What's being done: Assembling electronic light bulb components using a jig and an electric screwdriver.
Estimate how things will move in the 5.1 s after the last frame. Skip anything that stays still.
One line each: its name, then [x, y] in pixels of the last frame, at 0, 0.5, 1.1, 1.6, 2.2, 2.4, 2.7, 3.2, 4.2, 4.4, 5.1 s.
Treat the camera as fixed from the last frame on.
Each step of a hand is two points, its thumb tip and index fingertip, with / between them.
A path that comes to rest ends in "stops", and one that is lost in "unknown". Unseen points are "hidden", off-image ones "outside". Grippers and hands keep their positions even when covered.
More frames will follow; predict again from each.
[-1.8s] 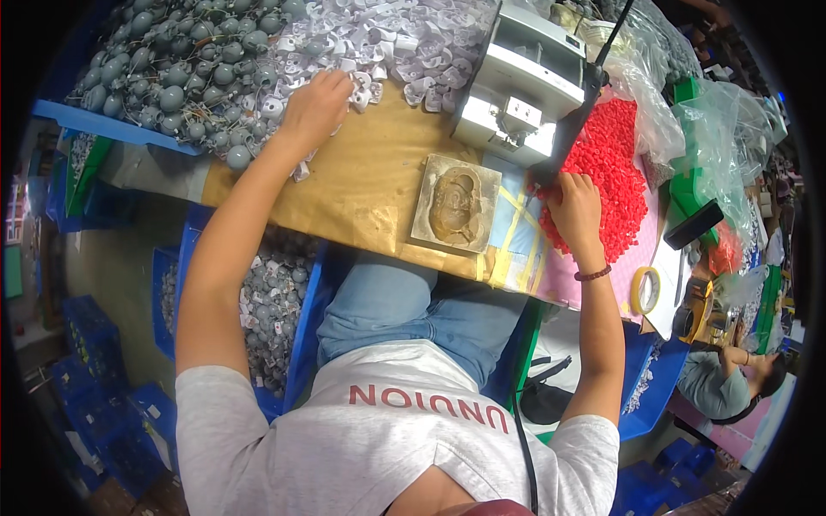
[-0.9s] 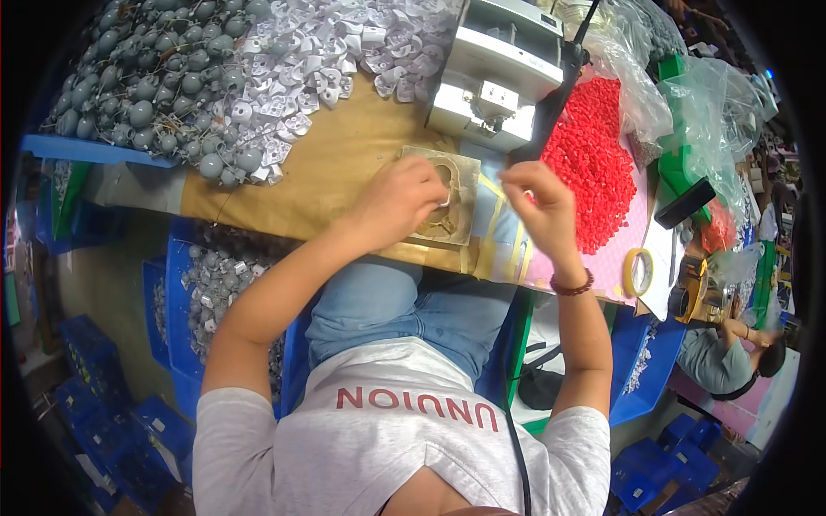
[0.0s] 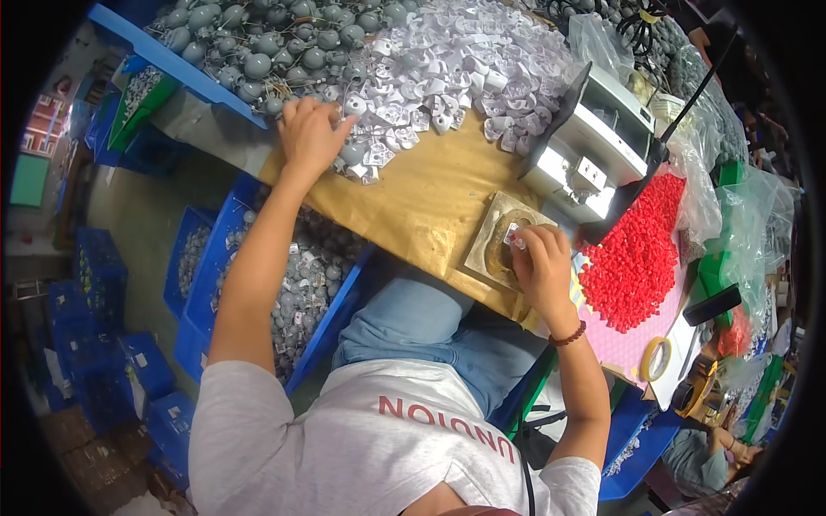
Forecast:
black electric screwdriver: [626, 193] [626, 193] [626, 193] [626, 193] [626, 193] [626, 193] [626, 193] [626, 193] [703, 221] [697, 166] [633, 187]
grey bulb with wire: [333, 116] [407, 138] [470, 286] [476, 273] [533, 270] [550, 269] [572, 238] [525, 228] stops
left hand: [345, 121]/[333, 118] [415, 93]/[421, 97] [500, 249]/[508, 249] [487, 280]/[496, 264] [483, 255]/[515, 238] [485, 253]/[514, 238] [490, 250]/[513, 238] [490, 249]/[509, 239] [508, 243]/[523, 222] [509, 243]/[524, 222] [511, 242]/[517, 225]
right hand: [519, 250]/[520, 233] [540, 238]/[547, 217] [530, 263]/[525, 252] [519, 261]/[517, 242] [569, 271]/[569, 250] [557, 277]/[559, 263] [559, 243]/[574, 227] [518, 240]/[531, 214] [685, 187]/[707, 171] [650, 140]/[657, 142] [571, 181]/[587, 180]

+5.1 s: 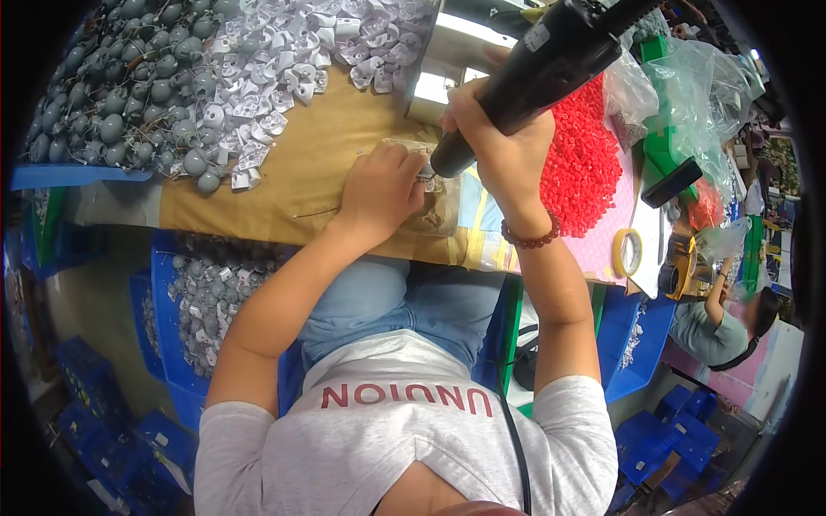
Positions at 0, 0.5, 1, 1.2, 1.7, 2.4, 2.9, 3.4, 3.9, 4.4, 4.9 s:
black electric screwdriver: [529, 80] [529, 86] [512, 110] [510, 116] [559, 107] [536, 88] stops
grey bulb with wire: [427, 164] hidden hidden hidden [427, 164] [431, 171] [372, 210] hidden hidden hidden hidden
white plastic housing: hidden hidden hidden hidden hidden hidden [245, 179] [246, 177] [313, 151] [306, 158] [306, 158]
small red plastic insert: hidden hidden hidden hidden hidden hidden hidden hidden [516, 171] [480, 173] [458, 176]
left hand: [418, 186]/[417, 166] [416, 186]/[417, 164] [416, 187]/[419, 164] [416, 187]/[420, 163] [416, 185]/[416, 158] [419, 190]/[422, 167] [347, 238]/[365, 211] [251, 191]/[246, 166] [338, 145]/[327, 118] [433, 192]/[431, 164] [414, 196]/[413, 172]
right hand: [445, 99]/[466, 90] [439, 110]/[457, 113] [420, 154]/[446, 107] [423, 154]/[445, 110] [563, 114]/[570, 107] [450, 122]/[436, 125] [482, 166]/[480, 154] [520, 180]/[515, 174] [525, 174]/[525, 168] [479, 180]/[479, 171] [428, 188]/[426, 181]

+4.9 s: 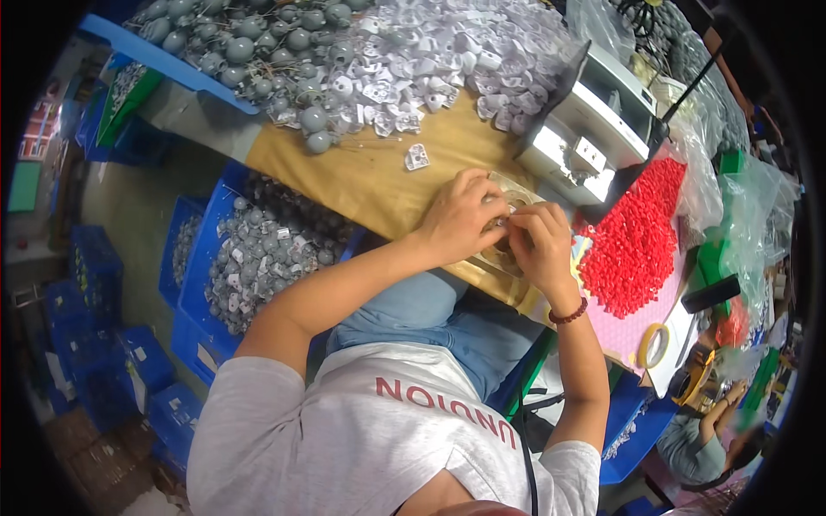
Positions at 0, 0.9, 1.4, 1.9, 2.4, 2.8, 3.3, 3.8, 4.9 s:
grey bulb with wire: [314, 120] [342, 78] [484, 56] [468, 43] [484, 86] [507, 208] [471, 253] [475, 237] [570, 212]
grey bulb with wire: hidden hidden [380, 79] [457, 120] [470, 140] stops
small red plastic insert: [543, 228] [509, 221] [509, 221] [509, 221] [509, 221] [509, 221] [509, 221] hidden hidden
left hand: [499, 232]/[506, 210] [361, 92]/[342, 64] [494, 82]/[493, 36] [477, 57]/[487, 32] [491, 111]/[506, 80] [501, 223]/[547, 195] [476, 258]/[487, 249] [473, 253]/[486, 245] [498, 236]/[510, 223]
right hand: [514, 229]/[516, 222] [533, 229]/[538, 209] [538, 223]/[539, 208] [539, 220]/[538, 209] [545, 215]/[544, 203] [531, 231]/[544, 191] [521, 247]/[520, 236] [514, 246]/[514, 231] [557, 224]/[568, 201]

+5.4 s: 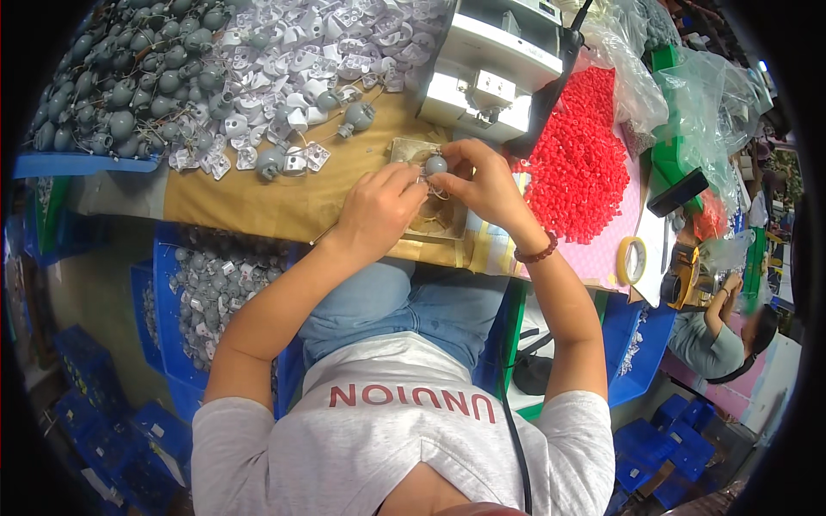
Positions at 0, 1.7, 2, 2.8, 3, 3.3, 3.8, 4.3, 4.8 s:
black electric screwdriver: [546, 93] [540, 86] [540, 87] [494, 114] [489, 110] [576, 116] [546, 100] stops
left hand: [419, 200]/[424, 186] [426, 189]/[425, 168] [426, 187]/[428, 165] [426, 189]/[426, 165] [421, 191]/[423, 165] [420, 188]/[423, 161] [418, 197]/[425, 172] [420, 195]/[426, 175] [427, 196]/[433, 172]
right hand: [435, 181]/[443, 153] [455, 103]/[498, 50] [449, 116]/[493, 55] [411, 167]/[442, 115] [421, 158]/[446, 111] [544, 100]/[569, 95] [441, 174]/[445, 161] [455, 133]/[446, 133] [475, 134]/[465, 133]

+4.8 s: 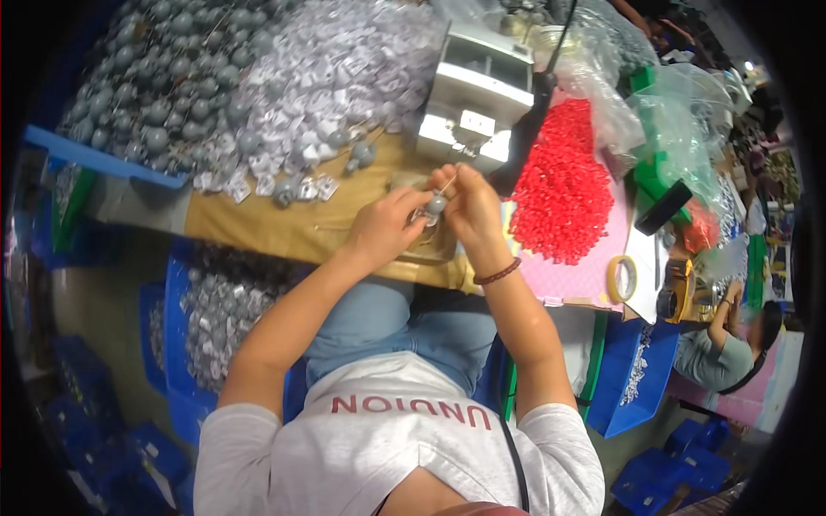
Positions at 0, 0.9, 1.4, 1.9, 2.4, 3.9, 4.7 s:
grey bulb with wire: [363, 154] [363, 154] [363, 154] [363, 154] [363, 154] [398, 245] [406, 252]
white plastic housing: hidden hidden hidden [294, 166] [428, 212] [421, 207] [421, 207]
left hand: [423, 222]/[428, 200] [266, 311]/[270, 296] [272, 202]/[271, 181] [293, 178]/[295, 162] [423, 219]/[429, 203] [410, 254]/[410, 228] [408, 257]/[417, 234]
right hand: [464, 167]/[456, 167] [489, 200]/[486, 200] [511, 216]/[507, 206] [529, 206]/[526, 196] [514, 203]/[516, 195] [438, 225]/[430, 211] [432, 226]/[422, 207]

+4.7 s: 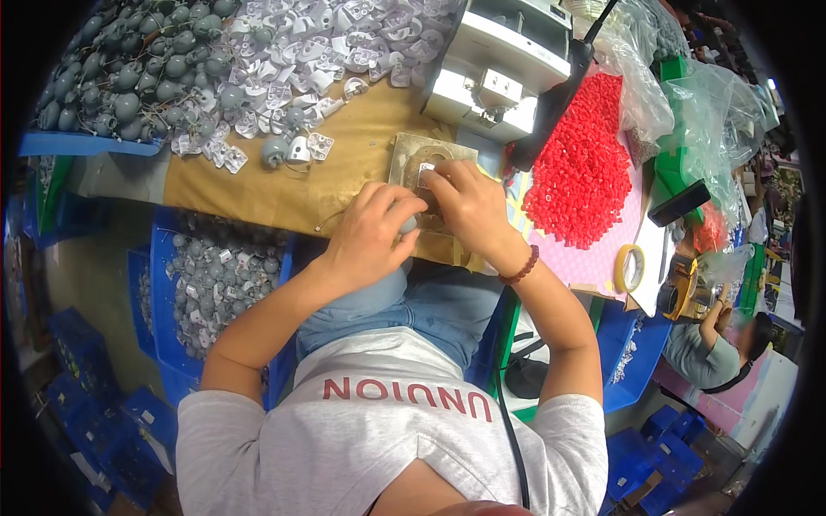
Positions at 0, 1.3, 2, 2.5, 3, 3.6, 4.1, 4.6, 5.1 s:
black electric screwdriver: [552, 106] [552, 106] [552, 106] [553, 102] [605, 40] [550, 90] [545, 106] [528, 128] [578, 127]
grey bulb with wire: [407, 223] [480, 151] [440, 162] stops
left hand: [410, 231]/[422, 207] [409, 206]/[431, 180] [422, 191]/[428, 166] [428, 184]/[433, 162] [429, 186]/[435, 160] [428, 184]/[428, 160] [426, 183]/[434, 159] stops
right hand: [439, 197]/[430, 176] [479, 163]/[486, 131] [438, 175]/[447, 142] [539, 100]/[572, 82] [538, 25]/[546, 40] [469, 96]/[506, 86] [450, 130]/[488, 82] [443, 149]/[479, 107] [582, 116]/[589, 110]

